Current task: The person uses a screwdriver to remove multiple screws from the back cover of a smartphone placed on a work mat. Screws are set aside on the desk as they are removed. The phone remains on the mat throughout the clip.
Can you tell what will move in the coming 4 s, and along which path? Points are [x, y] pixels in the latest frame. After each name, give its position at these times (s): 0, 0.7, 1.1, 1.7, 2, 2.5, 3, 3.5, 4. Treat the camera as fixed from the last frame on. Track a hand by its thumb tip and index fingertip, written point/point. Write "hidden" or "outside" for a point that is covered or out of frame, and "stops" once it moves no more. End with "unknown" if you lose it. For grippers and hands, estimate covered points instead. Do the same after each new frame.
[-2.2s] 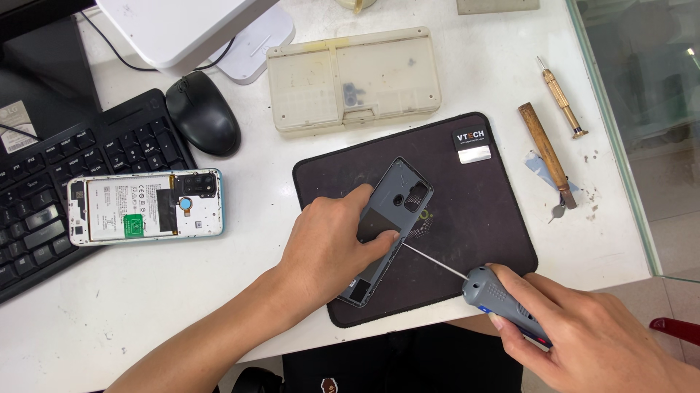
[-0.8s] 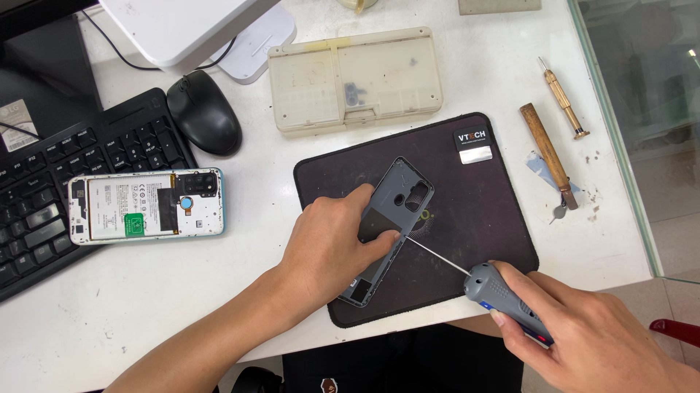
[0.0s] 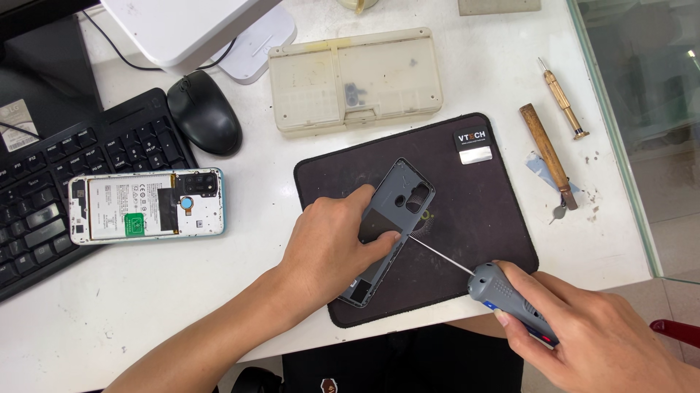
gray phone back cover: [385, 228] [393, 231] [412, 231] stops
gray electric screwdriver: [495, 290] [523, 299] [499, 314] [494, 318] [485, 309] [492, 307] [486, 304] [522, 302] [514, 293]
left hand: [391, 239]/[369, 228] [419, 259]/[399, 188] [438, 252]/[445, 250] [396, 208]/[410, 199] [423, 238]/[432, 237] [410, 239]/[411, 234] [414, 250]/[413, 241] [352, 181]/[349, 176] [330, 185]/[351, 164]
right hand: [512, 328]/[506, 273] [535, 329]/[525, 286] [522, 325]/[493, 311] [521, 331]/[483, 315] [505, 328]/[480, 301] [503, 332]/[501, 290] [495, 333]/[504, 278] [523, 325]/[537, 277] [518, 318]/[531, 271]

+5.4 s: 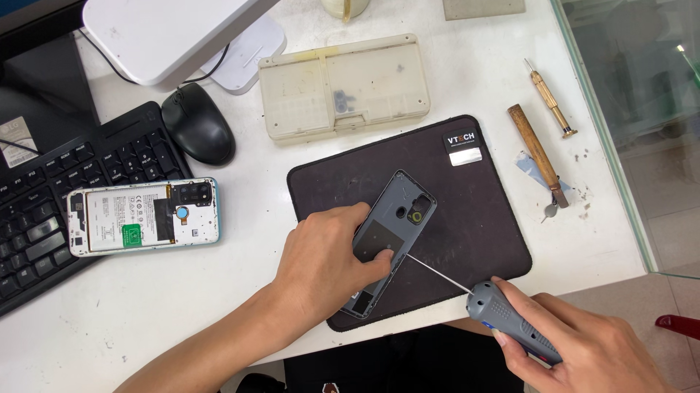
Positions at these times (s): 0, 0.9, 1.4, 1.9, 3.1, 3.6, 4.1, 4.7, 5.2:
gray phone back cover: [385, 240] [378, 241] [376, 241] stops

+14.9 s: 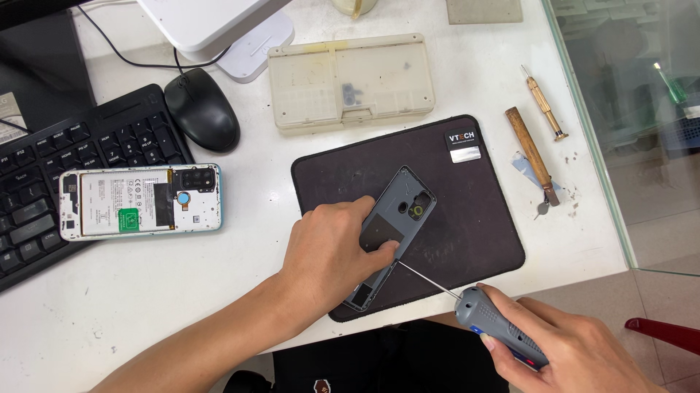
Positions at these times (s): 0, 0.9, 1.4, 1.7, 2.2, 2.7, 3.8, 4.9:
gray phone back cover: [385, 236] [385, 235] [386, 236] [385, 235] [386, 236] [396, 232] [406, 232] [406, 232]
gray electric screwdriver: [481, 313] [481, 316] [481, 315] [480, 317] [481, 314] [504, 322] [467, 337] [481, 311]
left hand: [390, 249]/[367, 244] [391, 249]/[368, 244] [389, 250]/[366, 245] [389, 249]/[366, 246] [390, 250]/[365, 245] [418, 265]/[415, 215] [351, 146]/[372, 152] [326, 186]/[352, 152]
right hand: [495, 352]/[486, 291] [497, 356]/[487, 296] [497, 355]/[488, 293] [492, 353]/[487, 296] [498, 353]/[488, 292] [522, 351]/[505, 308] [494, 344]/[442, 321] [501, 323]/[462, 300]

